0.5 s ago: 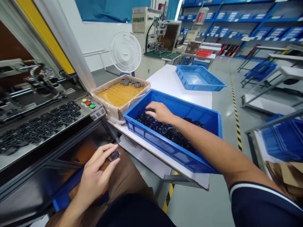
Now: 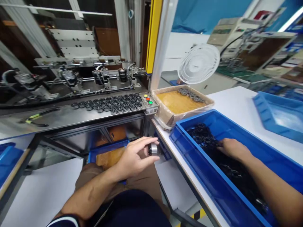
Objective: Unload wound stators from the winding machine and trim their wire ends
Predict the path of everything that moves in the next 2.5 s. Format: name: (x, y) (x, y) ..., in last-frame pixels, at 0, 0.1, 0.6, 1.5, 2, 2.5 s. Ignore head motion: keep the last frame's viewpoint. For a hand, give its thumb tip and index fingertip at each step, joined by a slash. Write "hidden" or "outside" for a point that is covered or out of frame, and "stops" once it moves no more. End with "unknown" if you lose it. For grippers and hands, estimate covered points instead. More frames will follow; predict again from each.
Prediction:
grey metal stator core: (154, 149) (152, 148) (173, 162) (174, 165) stops
black plastic end cap: (150, 149) (148, 148) (168, 161) hidden hidden hidden
left hand: (158, 157)/(160, 140) (157, 156)/(159, 140) (181, 176)/(180, 154) (184, 183)/(181, 158) (184, 184)/(182, 158) (184, 188)/(184, 159)
right hand: (213, 128)/(218, 132) (209, 130)/(216, 136) (179, 176)/(184, 178) (181, 175)/(182, 162) (182, 172)/(182, 164) (183, 178)/(182, 165)

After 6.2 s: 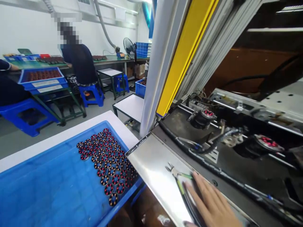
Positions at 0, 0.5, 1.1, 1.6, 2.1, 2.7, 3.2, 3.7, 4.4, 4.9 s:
green-handled wire cutters: (182, 184) (182, 184) (182, 184) (182, 184) (182, 184) (182, 184) (182, 184) (193, 218) (179, 121) (182, 124)
blue tray of wound stators: (66, 180) (66, 180) outside (31, 224) (40, 217) (41, 215) (40, 226) (114, 163) stops
right hand: (187, 218)/(186, 185) (196, 218)/(194, 192) outside/(205, 211) outside/(204, 210) outside/(204, 210) outside/(204, 211) outside/(205, 211) outside/(210, 216) (196, 106)/(190, 109) (199, 110)/(194, 113)

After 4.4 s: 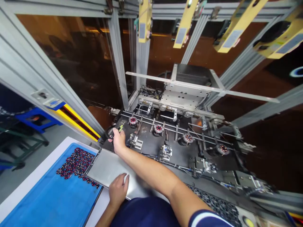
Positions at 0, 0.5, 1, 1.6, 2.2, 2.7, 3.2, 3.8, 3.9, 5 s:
green-handled wire cutters: (119, 130) (123, 129) (125, 128) (144, 144) (150, 140) (151, 140) (180, 154) (189, 154) (189, 154) (233, 175)
right hand: (114, 127)/(113, 128) (120, 125)/(119, 126) (121, 124)/(120, 125) (142, 146)/(142, 139) (151, 135)/(149, 136) (152, 134)/(149, 135) (185, 159)/(179, 153) (193, 155)/(190, 154) (193, 154)/(190, 154) (240, 176)/(231, 170)

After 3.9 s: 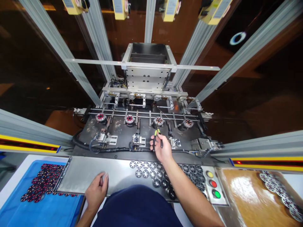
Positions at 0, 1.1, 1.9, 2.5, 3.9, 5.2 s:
green-handled wire cutters: (157, 135) (192, 142) (191, 137) (122, 177) (120, 174) (120, 174)
left hand: (106, 176)/(104, 174) (106, 177)/(103, 173) (106, 177)/(103, 174) (111, 177)/(116, 182) (102, 119)/(103, 113) (103, 118)/(104, 114)
right hand: (158, 135)/(157, 135) (196, 142)/(190, 139) (195, 137)/(191, 135) (122, 192)/(118, 180) (130, 123)/(127, 118) (123, 119)/(125, 118)

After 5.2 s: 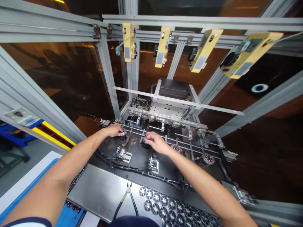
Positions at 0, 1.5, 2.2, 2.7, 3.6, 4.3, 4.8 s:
red-wire wound stator: (122, 132) (103, 185) stops
red-wire wound stator: (149, 137) (111, 184) stops
copper-wire wound stator: (176, 149) (176, 149) (177, 151) (197, 172) (174, 190) (95, 196) (97, 194)
copper-wire wound stator: (209, 159) (209, 159) (208, 161) (208, 160) (208, 160) (107, 199) (107, 199)
left hand: (123, 134)/(124, 131) (167, 152)/(172, 148) (176, 154)/(177, 150) (191, 176)/(193, 173) (172, 197)/(169, 181) (98, 198)/(93, 190) (92, 213)/(84, 199)
right hand: (143, 140)/(145, 140) (216, 165)/(214, 163) (207, 164)/(205, 159) (206, 163)/(205, 158) (206, 158)/(207, 158) (102, 209)/(103, 203) (150, 211)/(147, 207)

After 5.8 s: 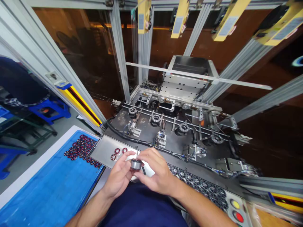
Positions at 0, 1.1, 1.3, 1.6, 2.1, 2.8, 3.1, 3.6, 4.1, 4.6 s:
unwound black and grey stator: (136, 165) (131, 137) (134, 109) (131, 108) (132, 110) stops
unwound black and grey stator: (150, 159) (150, 159) (150, 159) (150, 159) (150, 159) (150, 159) (150, 159) (150, 162) (134, 162) (137, 161)
left hand: (130, 160)/(135, 154) (115, 157)/(116, 148) (110, 151)/(107, 145) (114, 151)/(110, 146) (115, 152)/(110, 146) (116, 151)/(111, 145) (114, 152)/(108, 145) (132, 164)/(129, 153) (129, 159)/(138, 153) (134, 161)/(135, 153)
right hand: (136, 172)/(135, 161) (138, 144)/(139, 152) (135, 112)/(136, 116) (130, 110)/(130, 108) (130, 112)/(131, 111) (133, 117)/(131, 113) (143, 132)/(136, 126) (148, 169)/(147, 166) (134, 169)/(130, 160) (140, 167)/(137, 158)

